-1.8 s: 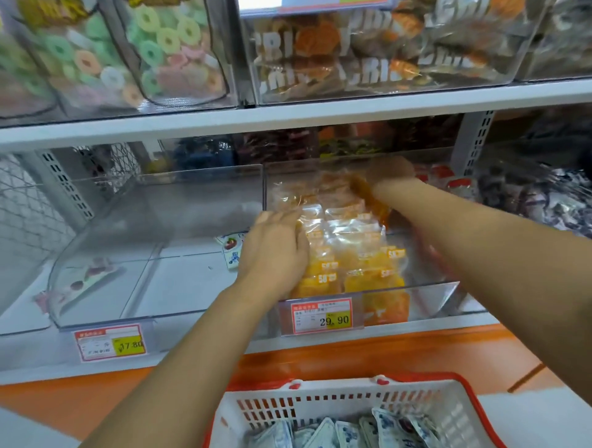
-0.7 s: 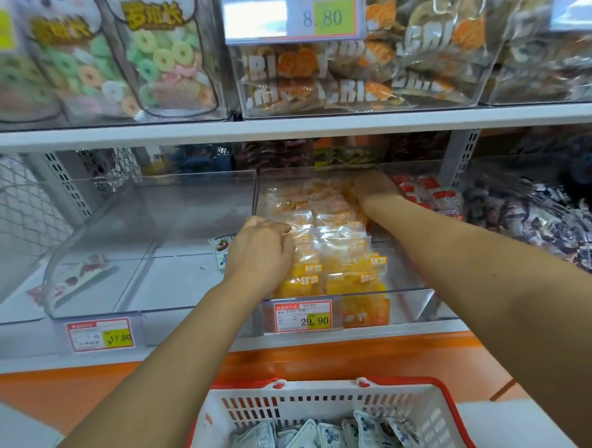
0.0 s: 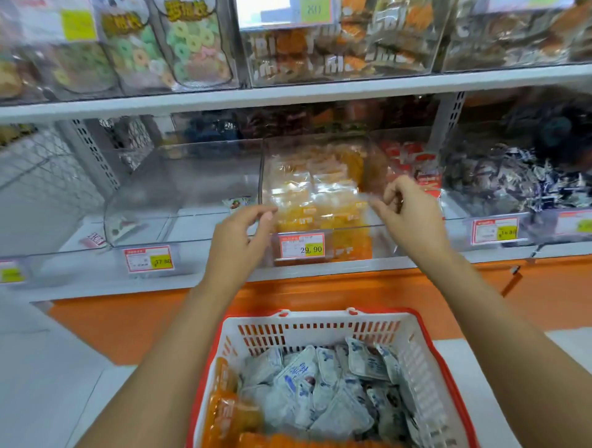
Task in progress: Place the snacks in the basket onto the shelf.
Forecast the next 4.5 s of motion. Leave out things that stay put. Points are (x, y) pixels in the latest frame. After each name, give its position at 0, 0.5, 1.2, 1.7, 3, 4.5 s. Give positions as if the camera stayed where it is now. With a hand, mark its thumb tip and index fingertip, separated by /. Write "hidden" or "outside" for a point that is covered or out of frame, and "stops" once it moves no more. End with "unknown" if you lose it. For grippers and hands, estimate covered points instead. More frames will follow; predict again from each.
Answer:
orange dried mango packet: (225, 388) (234, 427) (343, 283) (378, 172) (345, 161) hidden
left hand: (268, 210)/(277, 205) (228, 399)/(226, 385) (306, 255)/(305, 251) (273, 192)/(262, 172) (267, 192)/(260, 164) (279, 321)/(286, 330)
right hand: (371, 200)/(386, 203) (368, 416)/(369, 407) (347, 270)/(347, 256) (385, 158)/(394, 163) (344, 159)/(348, 152) (323, 358)/(324, 345)

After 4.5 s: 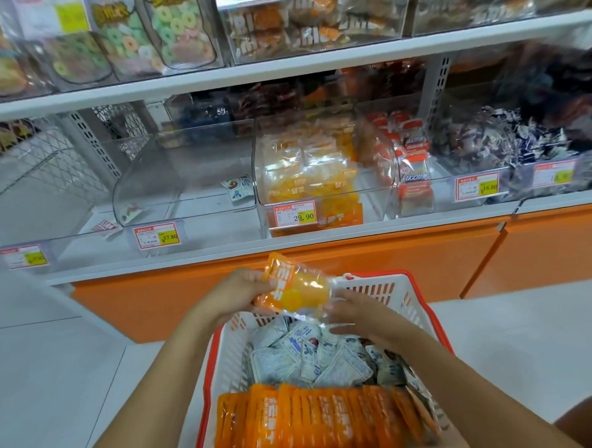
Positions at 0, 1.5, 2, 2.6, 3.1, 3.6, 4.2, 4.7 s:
orange dried mango packet: (296, 287) (349, 145) (343, 146) (348, 149) stops
orange dried mango packet: hidden hidden hidden hidden hidden (348, 341) (347, 336) (340, 272)
left hand: (278, 282)/(285, 290) (258, 167)/(254, 188) (258, 168)/(256, 193) (279, 247)/(281, 263) (274, 387)/(265, 386) (301, 372)/(295, 381) (304, 385)/(295, 392) (324, 269)/(329, 283)
right hand: (318, 309)/(320, 301) (324, 126)/(337, 128) (337, 129)/(337, 128) (347, 267)/(373, 275) (379, 390)/(404, 396) (368, 359)/(367, 354) (372, 350)/(382, 339) (352, 262)/(353, 267)

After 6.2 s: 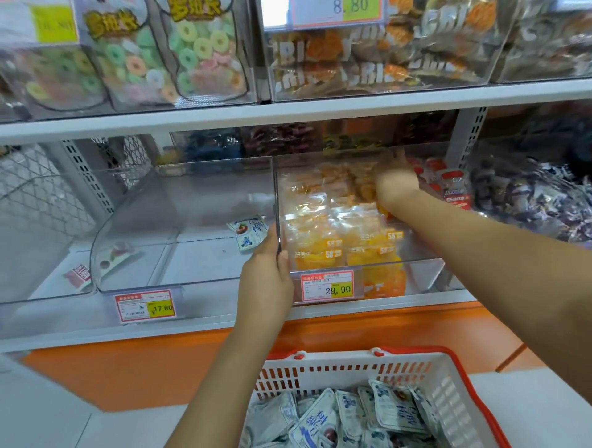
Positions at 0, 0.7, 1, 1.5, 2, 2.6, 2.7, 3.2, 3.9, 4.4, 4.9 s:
orange dried mango packet: (373, 190) (387, 204) (387, 204) (387, 204) (387, 204) (387, 204) (387, 204) hidden hidden hidden hidden
orange dried mango packet: hidden hidden hidden hidden (390, 429) (429, 328) (457, 257) (400, 200) (379, 198) (383, 202) (383, 202)
left hand: (278, 247)/(279, 217) (277, 259)/(261, 227) (357, 403)/(353, 431) outside (380, 397)/(398, 425) (371, 312)/(385, 302) (348, 273)/(357, 272) (327, 256)/(334, 233) (317, 257)/(331, 238) (324, 281)/(326, 255) outside
right hand: (387, 177)/(385, 166) (405, 194)/(409, 192) (399, 376)/(421, 386) outside outside/(366, 412) (439, 318)/(442, 311) (463, 251)/(474, 253) (418, 183)/(411, 178) (385, 177)/(377, 162) (399, 196)/(399, 194) (405, 420)/(430, 434)

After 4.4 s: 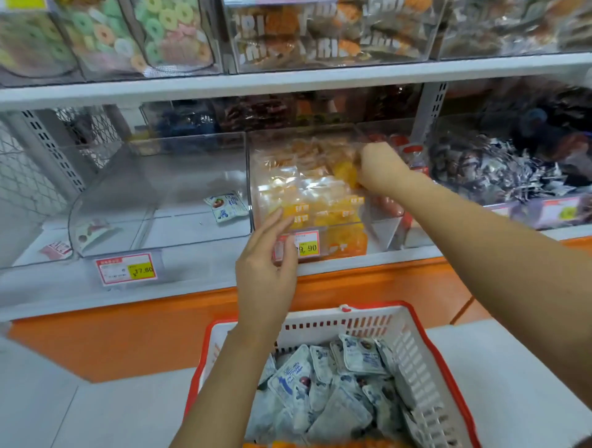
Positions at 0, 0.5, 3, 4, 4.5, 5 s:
left hand: (289, 236)/(291, 215) (334, 432)/outside (295, 246)/(300, 222) (314, 312)/(318, 308) (323, 441)/outside (325, 437)/outside
right hand: (361, 166)/(361, 165) (364, 357)/(383, 365) (344, 153)/(345, 148) (364, 201)/(386, 220) outside outside

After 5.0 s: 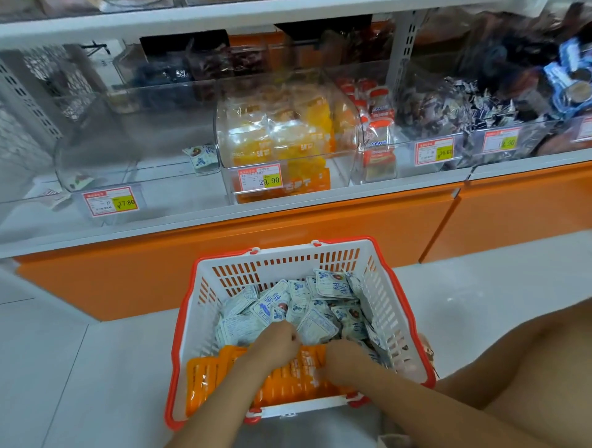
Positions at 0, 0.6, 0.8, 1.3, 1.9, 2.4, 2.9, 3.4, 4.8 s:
orange dried mango packet: hidden (293, 290) (294, 275) (332, 96) (320, 118) (308, 112) (319, 114) stops
orange dried mango packet: hidden hidden hidden hidden hidden hidden hidden (346, 378) (310, 207)
left hand: (295, 340)/(291, 351) (283, 274)/(300, 302) (288, 269)/(294, 276) (272, 156)/(270, 134) (263, 175)/(267, 153) (258, 179)/(266, 154) (254, 189)/(265, 191) (281, 340)/(268, 356) (290, 195)/(307, 195)
right hand: (324, 364)/(332, 365) (286, 306)/(288, 313) (300, 265)/(303, 267) (344, 99)/(351, 99) (317, 109)/(319, 107) (326, 109)/(323, 109) (303, 118)/(327, 126) (334, 384)/(332, 370) (323, 203)/(332, 191)

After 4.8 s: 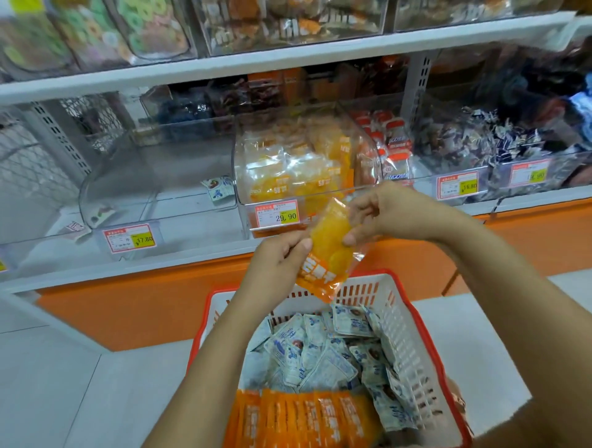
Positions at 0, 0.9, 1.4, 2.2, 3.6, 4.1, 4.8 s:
orange dried mango packet: (329, 249) (335, 156) (330, 147) (322, 146) (335, 144) (335, 144) hidden
orange dried mango packet: hidden hidden hidden hidden hidden (309, 401) (369, 137)
left hand: (309, 236)/(326, 237) (291, 208)/(287, 175) (293, 197)/(292, 177) (292, 206)/(294, 174) (302, 407)/(283, 394) (299, 393)/(286, 399) (291, 214)/(286, 180)
right hand: (343, 245)/(352, 233) (343, 140)/(342, 139) (335, 151)/(334, 138) (332, 157)/(310, 138) (350, 440)/(346, 431) (333, 399)/(322, 376) (379, 138)/(387, 131)

